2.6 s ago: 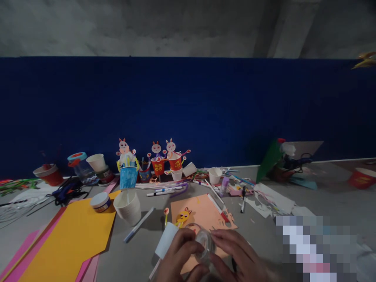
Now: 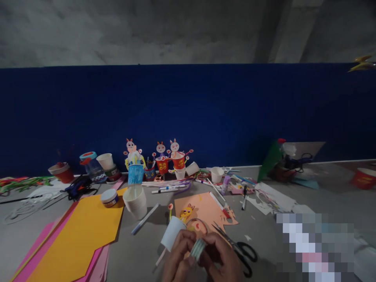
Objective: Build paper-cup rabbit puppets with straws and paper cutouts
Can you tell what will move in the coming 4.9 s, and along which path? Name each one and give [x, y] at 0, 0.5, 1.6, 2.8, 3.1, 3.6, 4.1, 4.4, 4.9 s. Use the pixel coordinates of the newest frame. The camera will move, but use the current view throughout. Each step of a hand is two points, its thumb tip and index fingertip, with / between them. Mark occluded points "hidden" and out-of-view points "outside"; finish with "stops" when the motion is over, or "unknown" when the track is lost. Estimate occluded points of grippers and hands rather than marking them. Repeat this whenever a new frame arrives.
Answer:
small clear tape roll: [198, 250] [203, 256] [201, 243] [202, 230] [203, 230] [202, 227] [194, 228] stops
left hand: [193, 254]/[197, 261] [198, 263]/[205, 267] unknown
right hand: [198, 249]/[198, 249] [205, 255]/[204, 259] [205, 243]/[204, 248] [210, 241]/[202, 233] [209, 242]/[201, 233] [203, 237]/[206, 240] [208, 237]/[200, 231] [205, 236]/[200, 233] [204, 234]/[205, 232]

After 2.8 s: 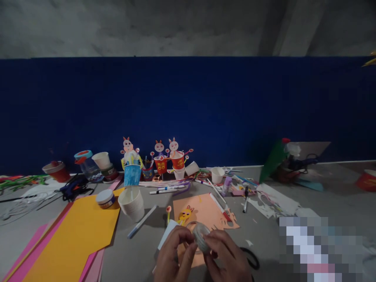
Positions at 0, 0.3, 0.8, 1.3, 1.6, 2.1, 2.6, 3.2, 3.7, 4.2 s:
small clear tape roll: [201, 237] [203, 238] [201, 234] [192, 235] [193, 235] [195, 234] [197, 236] [195, 238] [193, 241] [196, 242]
left hand: [192, 242]/[194, 244] [191, 239]/[193, 246] [198, 245]/[197, 238] [189, 248]/[195, 242] [189, 245]/[195, 241] [192, 245]/[197, 244] [193, 244]/[198, 246] [191, 245]/[195, 240] [194, 247]/[197, 244] [189, 247]/[196, 234]
right hand: [209, 249]/[202, 241] [209, 250]/[200, 241] [203, 244]/[205, 248] [208, 246]/[199, 240] [205, 244]/[199, 242] [204, 243]/[205, 241] [206, 243]/[207, 245] [210, 242]/[211, 249] [204, 242]/[207, 237] [212, 240]/[215, 247]

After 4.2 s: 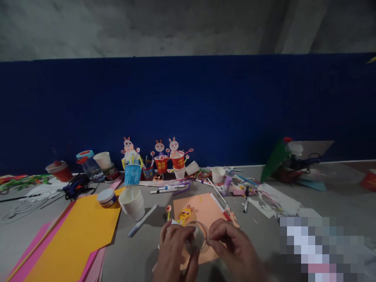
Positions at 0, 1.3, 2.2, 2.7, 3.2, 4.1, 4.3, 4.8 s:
small clear tape roll: [195, 241] [208, 250] [203, 251] [200, 251] [199, 254] [198, 259] [198, 263] [199, 268]
black-handled scissors: [249, 257] [249, 257] [249, 257] [235, 253] [235, 256] [235, 263] stops
left hand: [188, 246]/[195, 233] [202, 251]/[207, 238] [199, 236]/[199, 241] [195, 231]/[195, 238] [196, 228]/[196, 236] [194, 226]/[197, 235] [196, 228]/[200, 236] [201, 232]/[201, 239]
right hand: [211, 240]/[214, 246] [211, 231]/[212, 237] [203, 229]/[201, 233] [237, 243]/[239, 250] unknown

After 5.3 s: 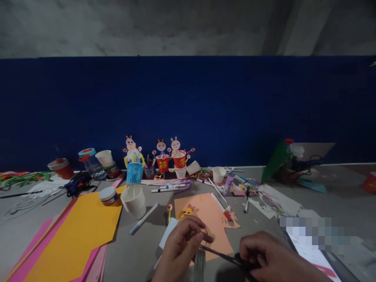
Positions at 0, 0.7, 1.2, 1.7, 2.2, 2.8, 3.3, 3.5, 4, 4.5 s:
small clear tape roll: [199, 266] [200, 260] [200, 261] [200, 256] [198, 252] [197, 248] [195, 248] stops
black-handled scissors: [234, 260] [233, 261] [240, 260] [246, 260] [253, 264] stops
left hand: [201, 231]/[205, 238] [199, 226]/[203, 235] [197, 222]/[201, 227] [195, 224]/[199, 231] [196, 227]/[200, 234] [191, 233]/[197, 234] [186, 234]/[193, 233] [188, 236]/[195, 232] [185, 237]/[193, 234] [185, 237]/[192, 235]

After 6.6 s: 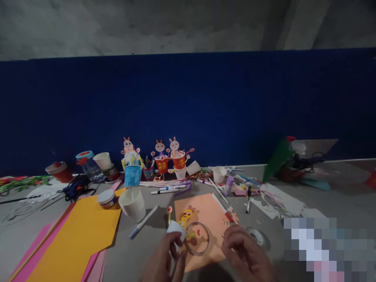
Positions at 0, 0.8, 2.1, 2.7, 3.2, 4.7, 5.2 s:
paper-cup puppet with yellow rabbit: [176, 233] [182, 235] [187, 239] [186, 237] [190, 243] [193, 246] [193, 246]
left hand: [182, 246]/[180, 233] [178, 244]/[159, 217] [190, 239]/[195, 245] [188, 235]/[192, 242] [192, 237]/[192, 243] [196, 245]/[194, 249] [195, 243]/[194, 250]
right hand: [224, 247]/[226, 256] [208, 241]/[215, 207] [208, 237]/[221, 202] [215, 248]/[219, 246] [206, 238]/[211, 234] [206, 239]/[210, 236] [211, 240]/[211, 238]

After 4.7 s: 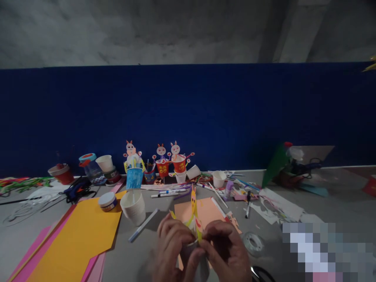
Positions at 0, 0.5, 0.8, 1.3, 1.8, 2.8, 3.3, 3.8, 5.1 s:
paper-cup puppet with yellow rabbit: [193, 248] [193, 247] [194, 246] [194, 246] [197, 244] [201, 249] [202, 252] [200, 247] [198, 245]
left hand: [196, 247]/[194, 250] [195, 244]/[194, 250] [194, 249]/[195, 255] [193, 248]/[197, 257] [196, 248]/[200, 257] [207, 255]/[205, 261] [209, 258]/[205, 270] [199, 251]/[202, 263] [196, 247]/[199, 255]
right hand: [205, 239]/[210, 237] [210, 241]/[210, 239] [211, 237]/[210, 239] [208, 239]/[211, 244] [211, 245]/[208, 249] [212, 261]/[208, 254] [211, 268]/[213, 270] [208, 263]/[213, 264] [211, 244]/[203, 234]

